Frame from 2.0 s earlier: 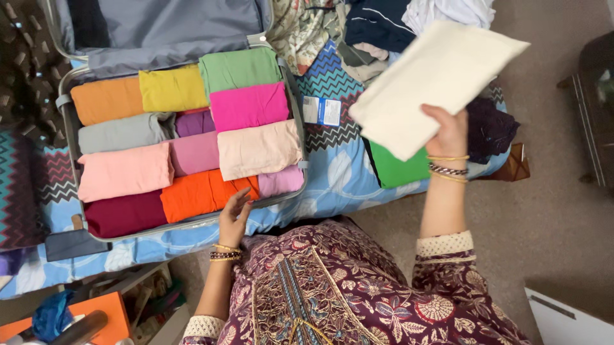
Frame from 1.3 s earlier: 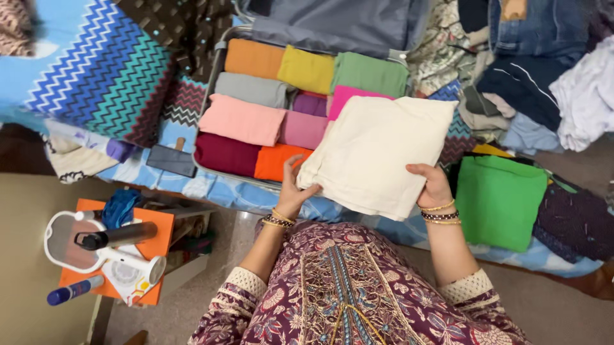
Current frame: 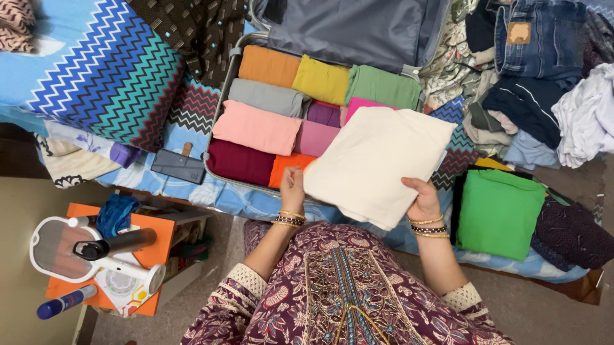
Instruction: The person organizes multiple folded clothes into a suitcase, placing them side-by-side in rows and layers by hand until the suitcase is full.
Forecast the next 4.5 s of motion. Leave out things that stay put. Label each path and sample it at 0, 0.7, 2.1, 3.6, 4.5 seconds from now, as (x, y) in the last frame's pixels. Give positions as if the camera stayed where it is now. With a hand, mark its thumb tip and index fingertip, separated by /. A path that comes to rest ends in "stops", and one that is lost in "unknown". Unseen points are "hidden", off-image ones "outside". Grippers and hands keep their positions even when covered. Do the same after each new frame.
cream folded garment: (381, 165) (366, 142) (357, 161) (361, 146) (349, 153)
left hand: (300, 170)/(302, 172) (288, 169)/(297, 171) (305, 198)/(326, 179) (333, 154)/(325, 156) (315, 155)/(338, 151)
right hand: (404, 182)/(402, 160) (363, 189)/(356, 164) (369, 174)/(387, 151) (379, 158)/(387, 145) (354, 165)/(352, 140)

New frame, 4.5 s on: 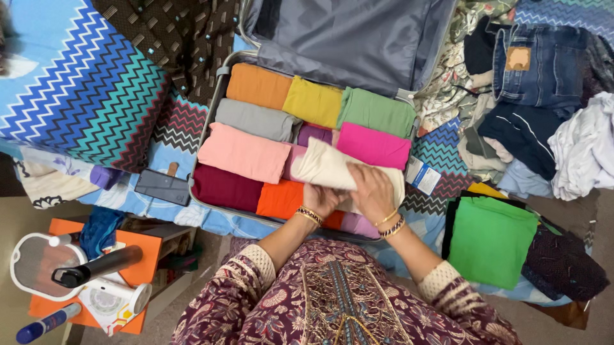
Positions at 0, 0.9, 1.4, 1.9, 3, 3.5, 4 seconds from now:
cream folded garment: (345, 172) (303, 224) (334, 238) (344, 212) (338, 212) stops
left hand: (310, 172)/(334, 168) (298, 199)/(318, 204) (284, 196)/(313, 207) (323, 221)/(306, 179) (315, 204)/(321, 191) (322, 215)/(314, 194) (323, 218)/(320, 187)
right hand: (351, 187)/(349, 162) (324, 248)/(322, 220) (342, 251)/(339, 222) (346, 220)/(342, 194) (354, 217)/(358, 203) (357, 232)/(352, 207) (357, 227)/(354, 211)

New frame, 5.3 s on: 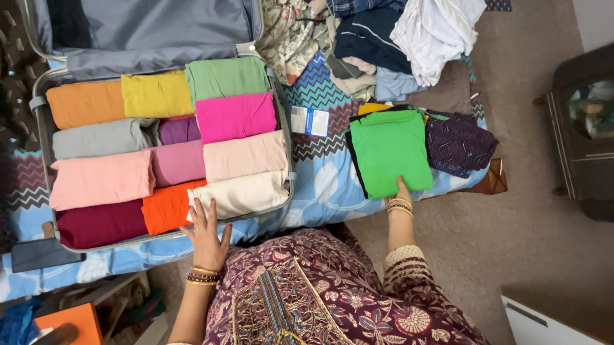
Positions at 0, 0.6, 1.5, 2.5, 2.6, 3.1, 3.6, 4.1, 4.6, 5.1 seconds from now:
bright green folded garment: (390, 153) (337, 133) (211, 191) (221, 191) (221, 191) (222, 192) (228, 189) (231, 191) (208, 199) (209, 200)
left hand: (230, 225)/(212, 200) (236, 217)/(239, 201) (195, 194)/(201, 182) (208, 194)/(209, 180) (208, 195)/(208, 180) (201, 193)/(206, 180) (211, 190)/(214, 184) (217, 195)/(215, 180) (222, 193)/(221, 181) (224, 196)/(219, 181)
right hand: (401, 170)/(394, 171) (363, 151)/(370, 130) (230, 213)/(232, 183) (223, 219)/(212, 185) (235, 209)/(213, 185) (241, 203)/(215, 199) (288, 170)/(304, 157) (271, 168)/(288, 164) (245, 180)/(244, 172) (236, 185)/(251, 172)

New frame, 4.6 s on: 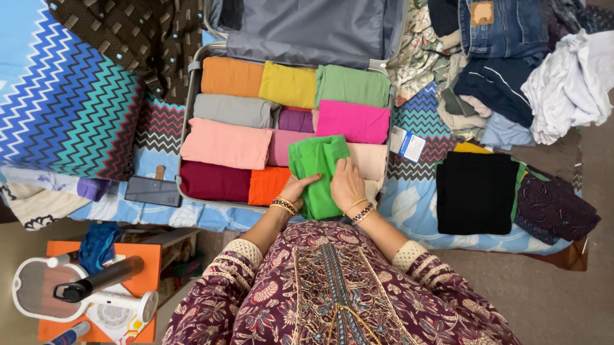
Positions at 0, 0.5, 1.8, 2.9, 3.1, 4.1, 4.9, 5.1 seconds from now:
bright green folded garment: (320, 174) (319, 176) (321, 179) (333, 175) (331, 174) (313, 170) (292, 116) (292, 113)
left hand: (318, 176)/(317, 166) (316, 180)/(314, 165) (315, 179)/(317, 166) (328, 174)/(316, 160) (330, 177)/(315, 161) (308, 160)/(314, 158) (272, 123)/(254, 117) (278, 118)/(257, 111)
right hand: (340, 171)/(343, 164) (331, 173)/(348, 166) (327, 174)/(343, 147) (338, 173)/(354, 140) (342, 174)/(362, 145) (319, 191)/(333, 160) (315, 122)/(319, 103) (313, 123)/(319, 106)

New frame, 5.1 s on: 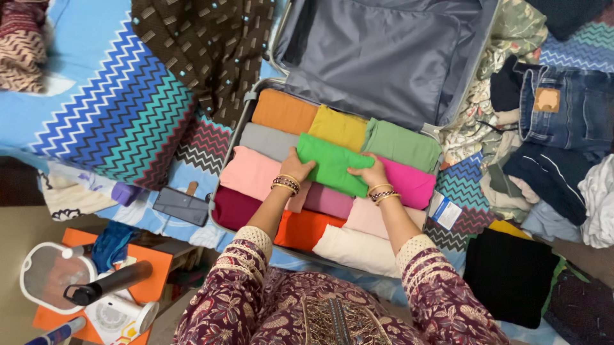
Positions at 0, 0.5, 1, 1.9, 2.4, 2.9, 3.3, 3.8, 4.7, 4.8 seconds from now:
bright green folded garment: (334, 165) (331, 170) (328, 171) (333, 172) (325, 162) (324, 164) (313, 156) stops
black folded garment: (508, 277) (508, 277) (508, 277) (508, 277) (508, 277) (508, 277) (495, 264) (505, 275) (447, 228) (412, 219)
left hand: (315, 162)/(295, 149) (312, 171)/(325, 145) (321, 199)/(322, 154) (336, 186)/(331, 150) (329, 183)/(326, 154) (323, 178)/(320, 153) (337, 226)/(342, 214) (337, 259)/(337, 245) (325, 230)/(334, 223) (317, 213)/(330, 207)
right hand: (349, 172)/(357, 156) (344, 178)/(358, 164) (337, 193)/(338, 172) (343, 199)/(350, 177) (398, 253)/(400, 243) (412, 279)/(413, 273) (445, 273)/(459, 273) (498, 289)/(481, 300) (466, 270)/(483, 230) (453, 263)/(462, 219)

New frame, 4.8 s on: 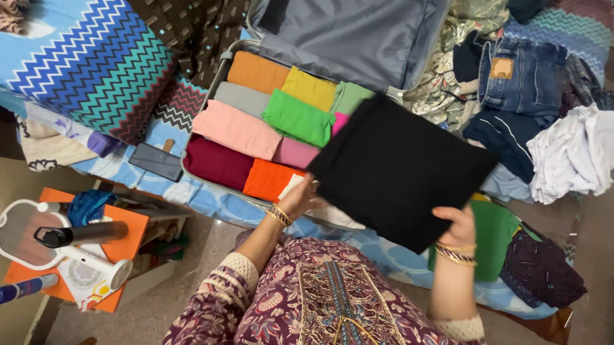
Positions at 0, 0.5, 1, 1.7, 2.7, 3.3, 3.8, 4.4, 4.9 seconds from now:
black folded garment: (401, 172) (332, 168) (336, 172) (338, 170) (326, 172) (331, 173) (326, 173) (325, 171) (307, 168)
left hand: (311, 177)/(323, 173) (289, 169)/(308, 172) (315, 173)/(316, 166) (259, 162)/(253, 150) (314, 175)/(315, 162) (296, 165)/(296, 154) (277, 172)/(270, 169) (335, 193)/(344, 177) (342, 167)/(340, 160)
right hand: (437, 214)/(447, 175) (340, 196)/(350, 173) (324, 182)/(331, 155) (423, 191)/(434, 171) (384, 214)/(418, 190) (408, 195)/(423, 188) (407, 214)/(411, 185) (394, 191)/(409, 180) (343, 188)/(355, 162)

